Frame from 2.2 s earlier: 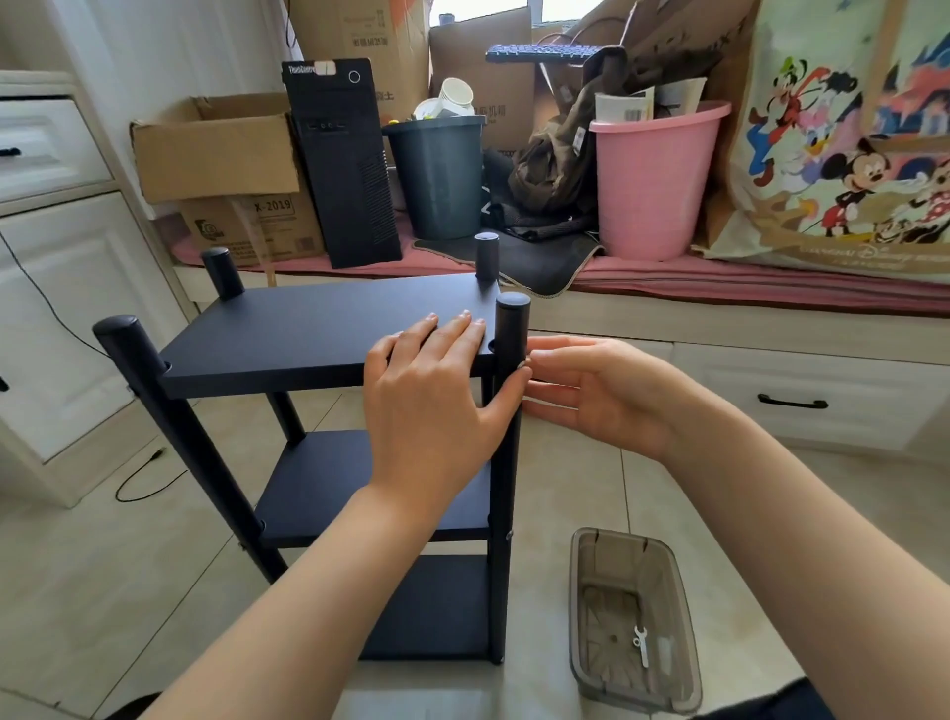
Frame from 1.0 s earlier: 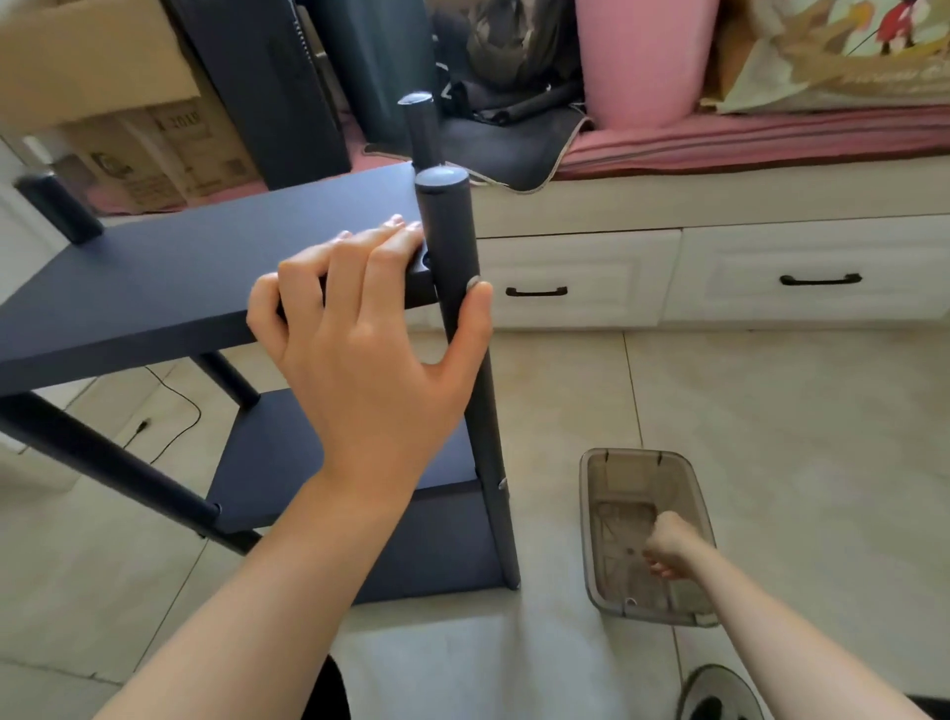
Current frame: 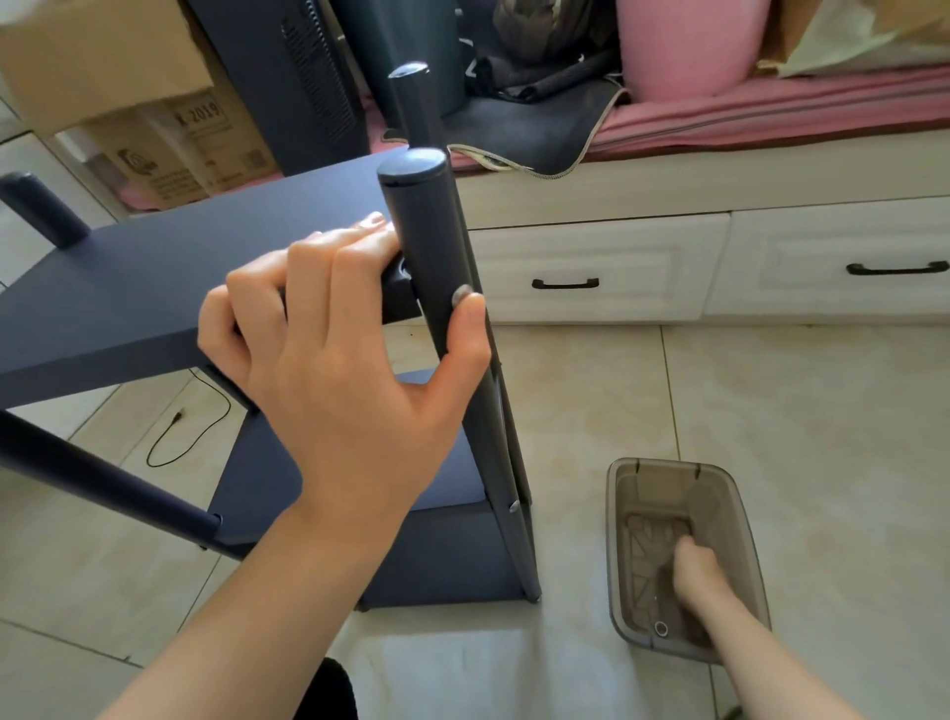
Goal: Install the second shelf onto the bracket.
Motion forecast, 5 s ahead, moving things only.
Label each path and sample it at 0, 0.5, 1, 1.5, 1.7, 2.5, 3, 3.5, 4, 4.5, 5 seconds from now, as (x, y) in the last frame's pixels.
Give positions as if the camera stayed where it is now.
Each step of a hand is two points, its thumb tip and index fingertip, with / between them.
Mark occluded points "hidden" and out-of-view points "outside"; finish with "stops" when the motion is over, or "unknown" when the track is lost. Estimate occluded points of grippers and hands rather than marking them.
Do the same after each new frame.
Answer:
black three-tier shelf rack: (334, 453) (329, 451) (298, 479) (249, 520) (279, 502) (135, 479) (15, 552) (180, 511) (293, 511) (319, 497) (315, 494)
left hand: (446, 271)/(387, 261) (448, 273)/(391, 264) (453, 274)/(400, 253) (464, 302)/(399, 251) (455, 314)/(392, 258) (26, 192)/(7, 180) outside outside (147, 602)/(136, 570) (180, 602)/(174, 571) (176, 594)/(175, 563)
right hand: (688, 551)/(690, 562) (681, 570)/(674, 567) (646, 508)/(647, 508) (559, 382)/(528, 406) (515, 409)/(487, 437) (309, 310)/(305, 343) (141, 319)/(145, 353) (200, 367)/(210, 394) (267, 458)/(283, 474) (286, 477)/(300, 491) (287, 485)/(303, 494)

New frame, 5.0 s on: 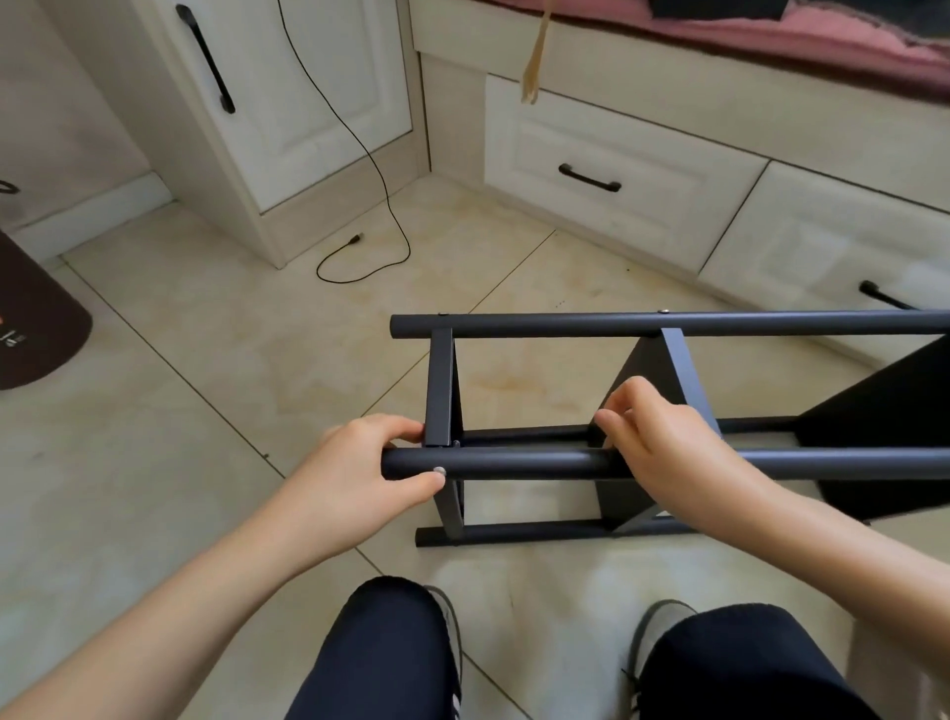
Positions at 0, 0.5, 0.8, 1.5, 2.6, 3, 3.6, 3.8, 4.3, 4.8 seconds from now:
black three-tier shelf rack: (650, 442) (633, 406) (634, 404) (624, 409) (629, 410) (629, 413) (635, 407) (631, 406) (622, 408) (620, 408)
small silver nut: hidden hidden hidden (411, 304) (454, 349) (471, 368) hidden hidden hidden hidden
left hand: (438, 469)/(429, 426) (440, 382)/(401, 452) (418, 383)/(400, 433) (409, 385)/(397, 452) (468, 492)/(450, 421) (470, 484)/(450, 420) stops
right hand: (599, 407)/(611, 428) (455, 267)/(463, 291) (424, 282)/(434, 297) (410, 279)/(422, 310) (405, 285)/(410, 309) (471, 374)/(464, 365) (470, 449)/(466, 447) (447, 456)/(447, 462) (446, 464)/(443, 479) (446, 465)/(444, 476)

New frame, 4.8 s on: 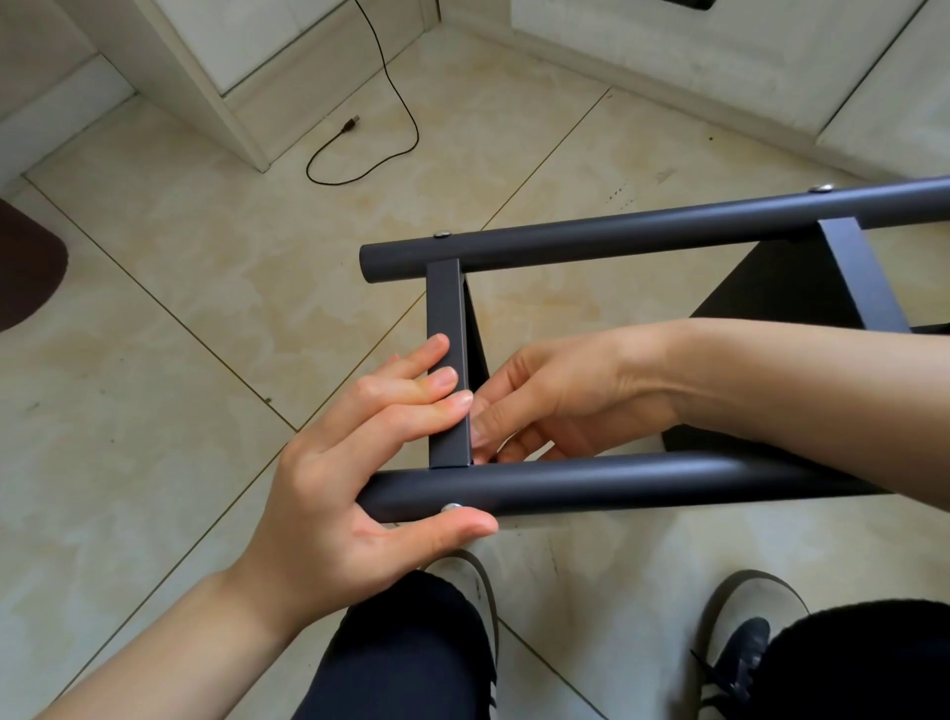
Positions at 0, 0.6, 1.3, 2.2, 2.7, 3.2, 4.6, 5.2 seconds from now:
right hand: (462, 447)/(458, 464) (460, 448)/(467, 470) (454, 446)/(462, 476) (458, 449)/(467, 478) (460, 452)/(485, 467) (450, 442)/(459, 476) stops

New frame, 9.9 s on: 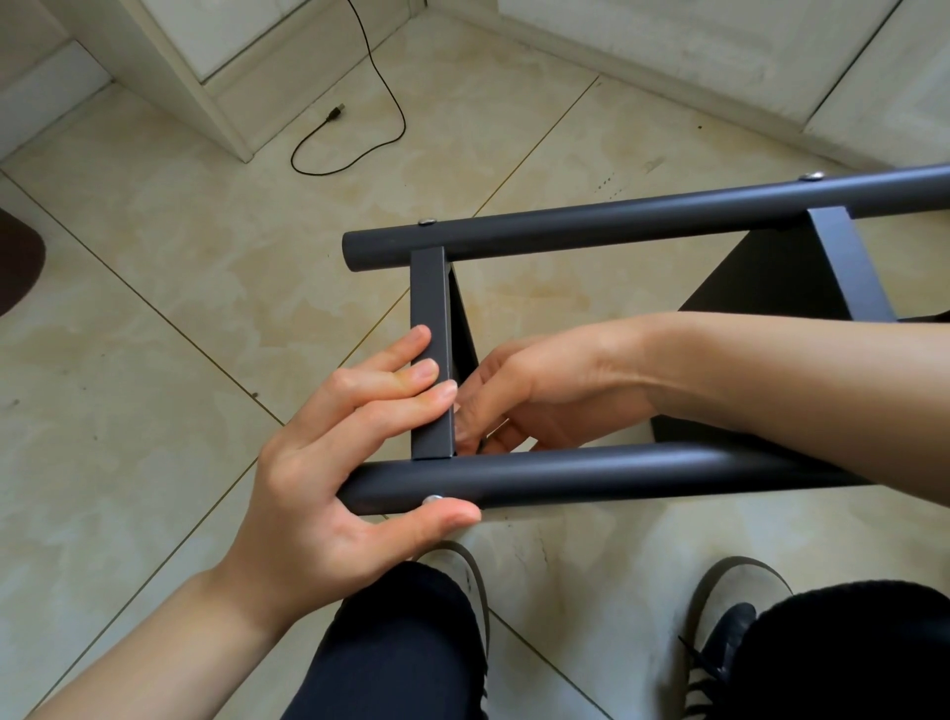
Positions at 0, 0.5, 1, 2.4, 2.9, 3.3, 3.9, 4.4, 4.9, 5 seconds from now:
black three-tier shelf rack: (758, 359) (759, 359) (785, 374) (830, 389) hidden hidden hidden hidden hidden hidden
left hand: (477, 480)/(439, 386) (479, 478)/(441, 384) (479, 484)/(452, 383) (473, 425)/(437, 358) unknown
right hand: (444, 443)/(441, 463) (443, 441)/(452, 463) (458, 418)/(465, 453) (586, 434)/(631, 455) unknown

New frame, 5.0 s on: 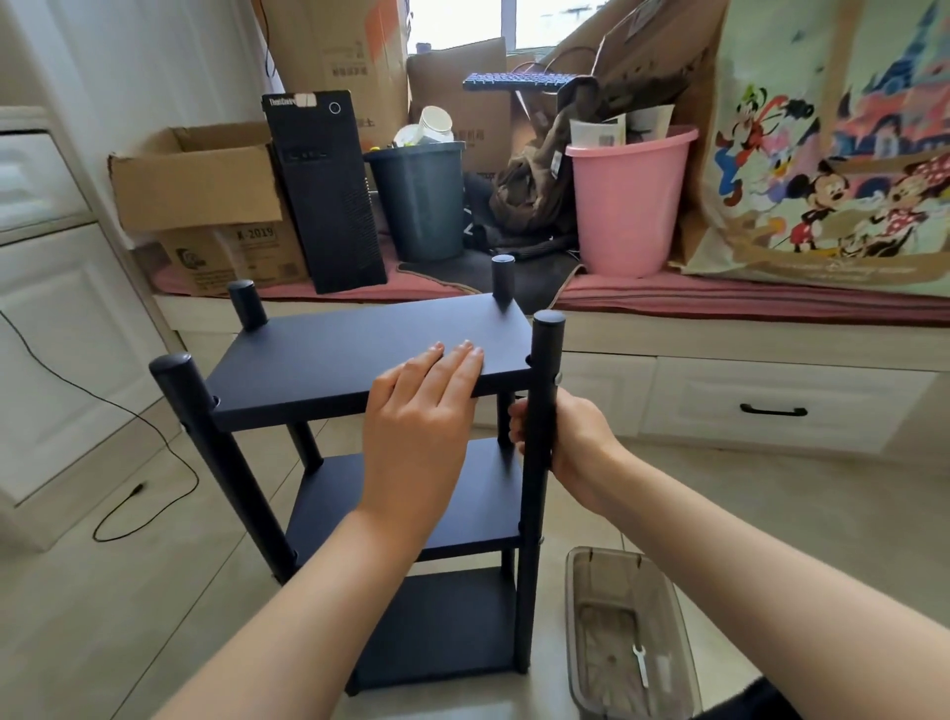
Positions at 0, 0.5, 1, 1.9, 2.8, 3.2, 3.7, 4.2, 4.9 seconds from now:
black three-tier shelf rack: (408, 497) (440, 490) (474, 485) (486, 473) (463, 481) (432, 513) (409, 507) (421, 498) (418, 498)
small silver wrench: (641, 664) (641, 664) (641, 664) (615, 669) (597, 540) (581, 552) (459, 508) (419, 407) (423, 342)
left hand: (459, 388)/(462, 352) (488, 367)/(477, 334) (511, 375)/(500, 335) (513, 380)/(502, 335) (498, 402)/(504, 336) (377, 434)/(401, 377) (309, 462)/(262, 411) (316, 494)/(310, 506) (394, 385)/(369, 383)
right hand: (533, 384)/(508, 411) (607, 504)/(599, 515) (638, 662)/(634, 663) (627, 662)/(624, 668) (611, 561)/(609, 561) (622, 574)/(624, 561) (497, 484)/(501, 493) (467, 406)/(462, 406) (458, 350)/(453, 359)

